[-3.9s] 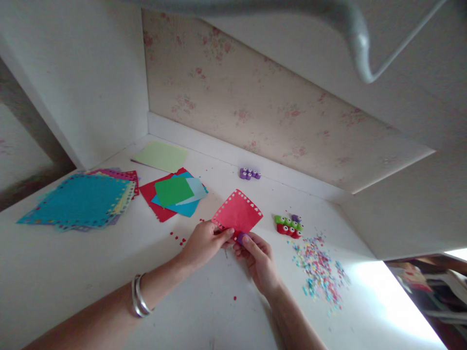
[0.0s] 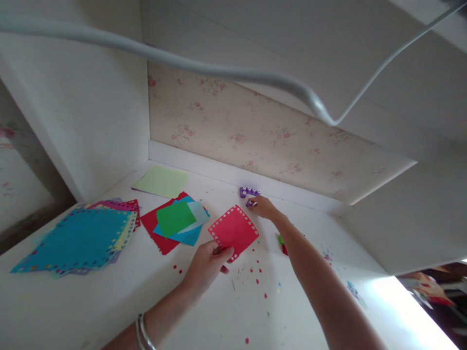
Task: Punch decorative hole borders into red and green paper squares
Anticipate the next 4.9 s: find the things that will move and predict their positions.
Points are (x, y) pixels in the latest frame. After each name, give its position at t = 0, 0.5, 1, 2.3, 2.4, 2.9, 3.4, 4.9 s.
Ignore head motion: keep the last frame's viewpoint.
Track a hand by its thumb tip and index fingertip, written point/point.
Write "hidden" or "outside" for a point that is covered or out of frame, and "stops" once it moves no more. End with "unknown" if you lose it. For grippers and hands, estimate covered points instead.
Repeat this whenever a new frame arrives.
red paper square with punched border: (233, 231) (235, 235) (237, 247) (237, 259) (237, 259) (228, 251) (231, 257) (239, 262)
small purple craft punch: (250, 203) (254, 224) (263, 272) (261, 264) stops
left hand: (235, 248)/(234, 252) (234, 250)/(232, 245) (234, 258)/(232, 258) (234, 277)/(246, 267) (233, 280)/(250, 267) (239, 269)/(239, 255) (228, 276)/(245, 263) (229, 277)/(252, 272)
right hand: (251, 206)/(247, 203) (255, 222)/(249, 223) (264, 274)/(256, 263) (266, 275)/(259, 262) stops

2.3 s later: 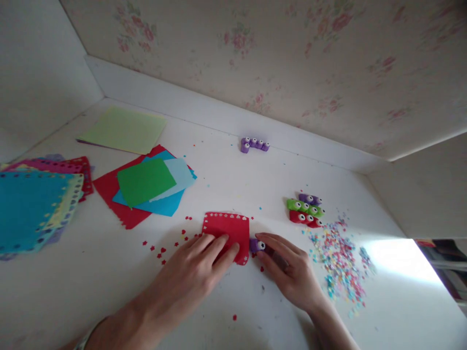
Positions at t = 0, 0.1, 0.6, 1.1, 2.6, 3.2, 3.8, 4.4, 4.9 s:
red paper square with punched border: (225, 236) (224, 236) (214, 225) (217, 233) (228, 239) stops
left hand: (218, 259)/(237, 246) (216, 264)/(242, 248) (227, 249)/(229, 230) (211, 258)/(236, 241) (213, 257)/(244, 252) (217, 258)/(244, 254) (217, 258)/(243, 253) (219, 258)/(242, 254) (223, 259)/(242, 251)

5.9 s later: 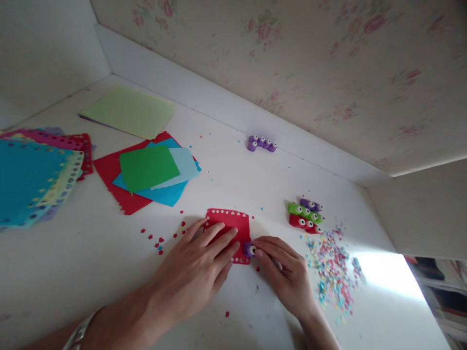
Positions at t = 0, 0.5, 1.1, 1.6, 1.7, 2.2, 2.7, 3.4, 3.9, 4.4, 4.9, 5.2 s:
red paper square with punched border: (228, 234) (227, 237) (227, 237) (227, 240) (227, 240) (227, 240) (227, 240) (228, 252) (227, 248) (223, 240) stops
small purple craft punch: (250, 250) (248, 251) (247, 252) (248, 251) (249, 250) (248, 255) (248, 253) (251, 265) (268, 269) (283, 265) (310, 199) (302, 202)
left hand: (235, 263)/(243, 245) (235, 263)/(243, 248) (234, 266)/(242, 251) (234, 269)/(243, 255) (234, 268)/(242, 256) (234, 267)/(243, 253) (234, 266)/(245, 252) (231, 280)/(241, 267) (230, 274)/(240, 263) (224, 264)/(237, 258) stops
right hand: (260, 253)/(251, 247) (259, 250)/(249, 244) (255, 250)/(245, 244) (255, 249)/(244, 243) (256, 248)/(245, 242) (255, 251)/(244, 245) (252, 248)/(240, 238) (253, 253)/(242, 250) (276, 256)/(271, 252) (294, 268)/(282, 270) (316, 200)/(310, 196) (310, 202)/(303, 200)

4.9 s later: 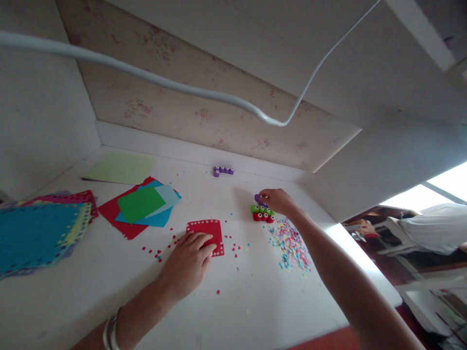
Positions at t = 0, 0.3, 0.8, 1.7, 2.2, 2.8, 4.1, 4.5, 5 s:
red paper square with punched border: (205, 237) (204, 237) (203, 237) (201, 229) (205, 234) (204, 236) (202, 244) stops
small purple craft punch: (216, 173) (216, 173) (216, 173) (228, 222) (227, 233) (225, 236) (219, 244) stops
left hand: (209, 252)/(217, 248) (209, 250)/(216, 246) (205, 242)/(202, 218) (203, 228)/(200, 214) (208, 232)/(208, 227) (206, 234)/(208, 229) (208, 250)/(211, 237) stops
right hand: (262, 197)/(260, 197) (261, 200)/(258, 202) (224, 181)/(217, 171) (232, 226)/(228, 219) (231, 239)/(227, 230) (229, 240)/(224, 232) (220, 240)/(219, 244) (219, 241)/(220, 242) (217, 242)/(219, 243)

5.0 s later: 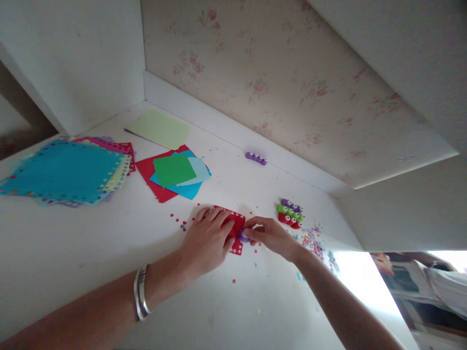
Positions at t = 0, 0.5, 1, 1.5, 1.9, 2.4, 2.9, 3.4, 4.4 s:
small purple craft punch: (244, 235) (244, 236) (263, 250) (267, 245) (267, 246) (264, 245) (271, 251) (267, 247) (264, 246)
left hand: (233, 235)/(236, 227) (233, 236)/(235, 227) (234, 237)/(239, 225) (235, 236)/(240, 226) (241, 241)/(248, 233) (245, 244)/(251, 238) (245, 242)/(254, 229) (242, 238)/(251, 223) (242, 243)/(250, 222)
right hand: (244, 233)/(244, 233) (242, 232)/(244, 233) (244, 234)/(243, 233) (254, 228)/(250, 238) (254, 245)/(244, 237) (250, 245)/(240, 244) (251, 245)/(244, 244) (254, 239)/(247, 245) (250, 239)/(242, 241)

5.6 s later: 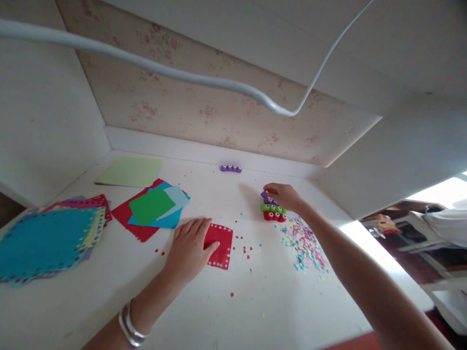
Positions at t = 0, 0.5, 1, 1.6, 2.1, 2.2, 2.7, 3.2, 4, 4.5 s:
red paper square with punched border: (215, 245) (213, 244) (209, 239) (208, 224) (213, 229) (214, 228) (213, 229) (213, 230) (217, 234) (219, 236)
small purple craft punch: (239, 170) (239, 170) (238, 170) (238, 203) (235, 223) (235, 223) (234, 224) (233, 225) (230, 230) (231, 232)
left hand: (214, 241)/(213, 220) (209, 240)/(207, 217) (206, 233)/(204, 214) (206, 219)/(205, 218) (212, 223)/(211, 219) (212, 223)/(211, 219) (212, 224)/(210, 222) (211, 225)/(211, 222) (215, 228)/(216, 223) (216, 229)/(217, 225)
right hand: (270, 193)/(262, 191) (259, 187)/(250, 185) (240, 171)/(235, 166) (241, 206)/(236, 202) (236, 229)/(235, 222) (236, 230)/(235, 221) (236, 231)/(235, 221) (235, 233)/(234, 222) (234, 233)/(229, 224) (234, 234)/(229, 231)

